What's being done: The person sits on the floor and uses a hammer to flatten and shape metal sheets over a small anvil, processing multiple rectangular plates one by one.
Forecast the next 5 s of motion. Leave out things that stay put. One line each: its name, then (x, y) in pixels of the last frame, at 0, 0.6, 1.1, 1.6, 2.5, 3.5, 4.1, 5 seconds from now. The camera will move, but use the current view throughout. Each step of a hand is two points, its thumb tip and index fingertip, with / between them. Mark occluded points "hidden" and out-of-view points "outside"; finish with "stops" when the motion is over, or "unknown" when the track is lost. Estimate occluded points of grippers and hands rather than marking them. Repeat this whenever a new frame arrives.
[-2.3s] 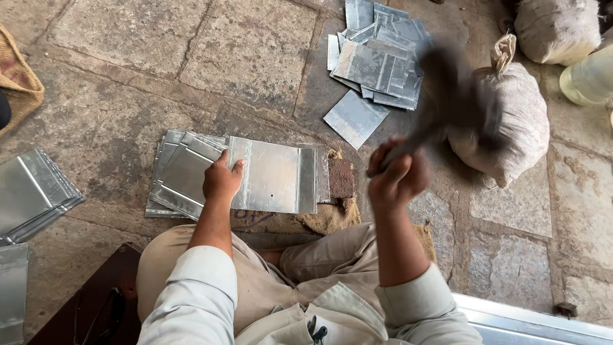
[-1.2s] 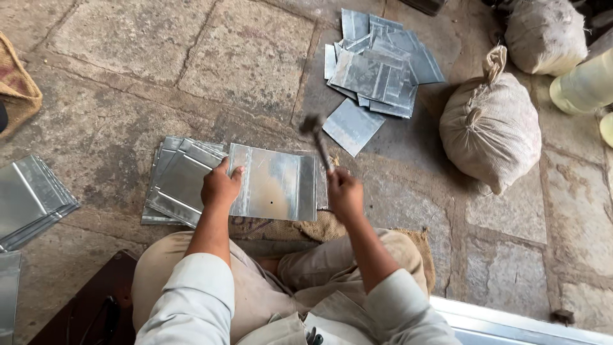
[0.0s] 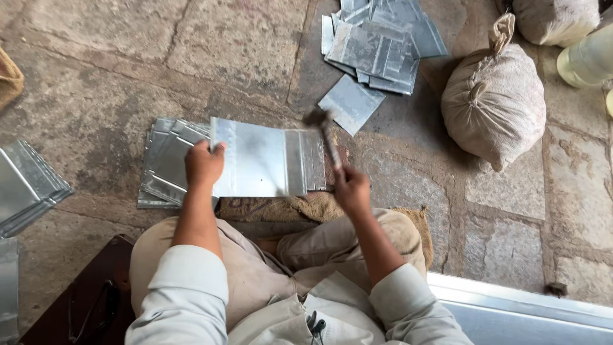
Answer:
hammer: (329, 145) (318, 160) (338, 145) (321, 158) (315, 165) (322, 155) (331, 164) (320, 171)
left hand: (224, 148)/(217, 155) (224, 148)/(218, 144) (225, 150)/(221, 145) (225, 147)/(222, 142) (223, 145)/(219, 140) (222, 143)/(220, 137) stops
right hand: (337, 169)/(335, 176) (327, 175)/(329, 181) (334, 169)/(335, 173) (327, 180)/(328, 181) (327, 180)/(328, 181) (331, 183)/(332, 179) (335, 185)/(333, 177) (331, 190)/(332, 183)

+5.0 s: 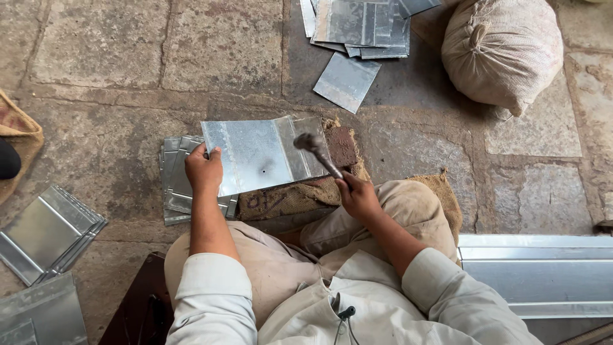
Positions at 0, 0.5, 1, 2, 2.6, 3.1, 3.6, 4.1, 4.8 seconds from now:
hammer: (323, 160) (320, 160) (327, 156) (323, 158) (319, 149) (311, 144) (332, 145) (349, 169) (344, 174)
rectangular metal sheet with a small hole: (254, 154) (253, 152) (251, 153) (254, 157) (255, 157) (256, 157) (258, 159) (280, 139) (281, 171)
left hand: (218, 149)/(216, 144) (216, 147)/(216, 143) (214, 147)/(214, 145) (215, 148)/(216, 141) (215, 148)/(217, 142) (218, 150)/(220, 146) (220, 154)/(219, 152) (240, 167)/(237, 160) (247, 175)/(227, 167)
right hand: (337, 177)/(337, 170) (335, 181)/(338, 179) (339, 180)/(341, 178) (335, 175)/(337, 175) (330, 167)/(334, 171) (323, 160)/(327, 165) (335, 157)/(339, 169) (347, 176)/(346, 182) (341, 175)/(339, 180)

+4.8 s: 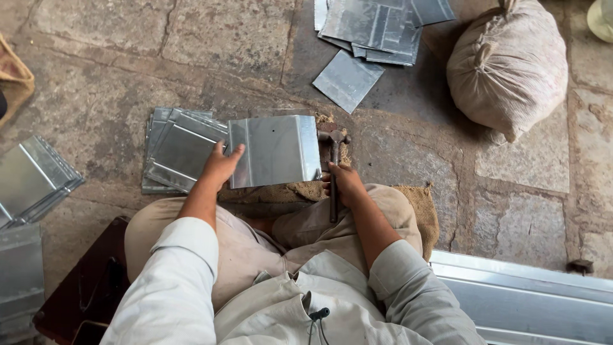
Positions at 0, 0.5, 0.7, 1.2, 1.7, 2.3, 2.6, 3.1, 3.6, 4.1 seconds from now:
hammer: (335, 163) (346, 151) (377, 115) (314, 163) (409, 180) (403, 173) (331, 128) (311, 165) (431, 184) (468, 122)
rectangular metal sheet with a small hole: (274, 150) (261, 138) (259, 134) (261, 131) (263, 132) (263, 133) (261, 131) (266, 133) (271, 138) (270, 141)
left hand: (240, 148)/(220, 138) (237, 138)/(214, 145) (239, 135)/(214, 143) (243, 131)/(216, 141) (242, 131)/(220, 139) (241, 132)/(218, 141) (241, 132)/(218, 140) (244, 130)/(220, 136) stops
right hand: (332, 163)/(329, 168) (343, 167)/(344, 167) (370, 150)/(383, 132) (321, 181)/(321, 166) (353, 168)/(352, 159) (338, 170)/(339, 157) (338, 157)/(338, 147) (321, 177)/(325, 167) (383, 172)/(382, 149) (440, 160)/(441, 131)

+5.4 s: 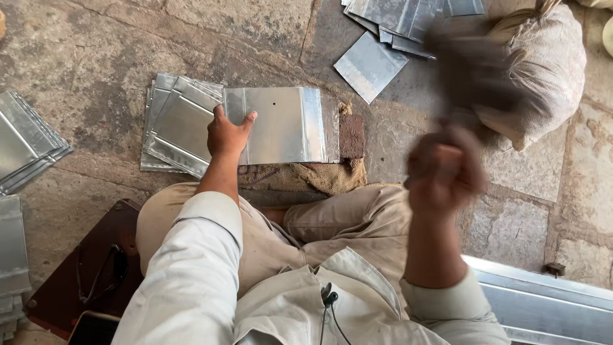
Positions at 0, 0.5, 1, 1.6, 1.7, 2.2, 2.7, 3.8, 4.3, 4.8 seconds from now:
hammer: (460, 101) (350, 132) (335, 154) (409, 179) (325, 158) (502, 205) (536, 108) (351, 137) (372, 155) (552, 157)
rectangular metal sheet with a small hole: (274, 126) (275, 126) (275, 128) (276, 132) (274, 132) (274, 134) (272, 138) (271, 140) (274, 138) (272, 144)
right hand: (437, 164)/(432, 142) (356, 161)/(354, 158) (346, 168)/(344, 176) (388, 178)/(386, 167) (345, 174)/(343, 171) (431, 185)/(432, 164) (473, 164)/(467, 144) (354, 159)/(353, 162) (367, 168)/(365, 158) (464, 171)/(454, 150)

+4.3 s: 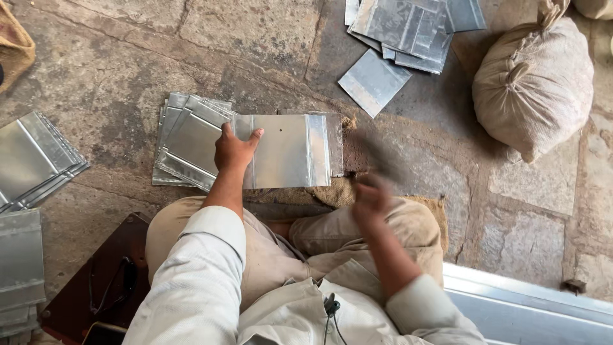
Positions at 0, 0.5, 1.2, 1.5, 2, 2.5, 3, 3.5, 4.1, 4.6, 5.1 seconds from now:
hammer: (374, 165) (547, 163) (544, 173) (347, 149) (371, 160) (522, 150) (416, 98) (341, 141) (325, 151) (452, 144) (424, 84)
right hand: (368, 178)/(367, 169) (461, 178)/(450, 158) (485, 187)/(480, 161) (349, 169)/(348, 169) (352, 175)/(353, 166) (437, 176)/(440, 149) (408, 147)/(406, 126) (351, 162)/(348, 166) (341, 163)/(339, 164) (407, 164)/(398, 150) (389, 130)/(390, 131)

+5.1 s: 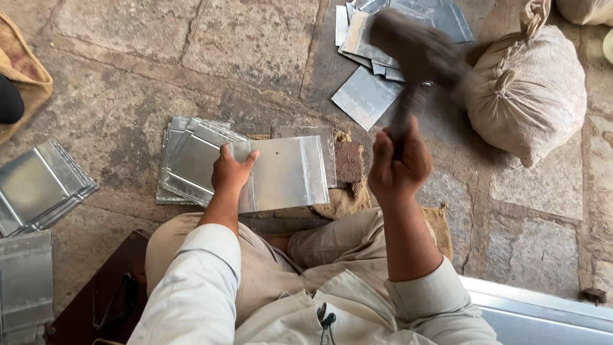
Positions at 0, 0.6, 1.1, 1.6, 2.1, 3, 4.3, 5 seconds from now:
hammer: (410, 94) (381, 87) (340, 124) (333, 140) (331, 158) (337, 169) (356, 189) (362, 186)
rectangular metal sheet with a small hole: (279, 174) (280, 169) (280, 168) (278, 165) (269, 156) (263, 152) (422, 51) (422, 51)
left hand: (259, 153)/(226, 146) (258, 153)/(225, 146) (257, 152)/(225, 144) (249, 147)/(225, 147) (236, 142)/(217, 146) (222, 138)/(212, 144) (370, 115)/(347, 90) (181, 164)/(177, 168)
right hand: (380, 139)/(381, 140) (367, 136)/(370, 126) (342, 162)/(351, 147) (339, 172)/(345, 157) (339, 190)/(345, 176) (343, 198)/(345, 192) (345, 197)/(347, 200) (348, 194)/(353, 197)

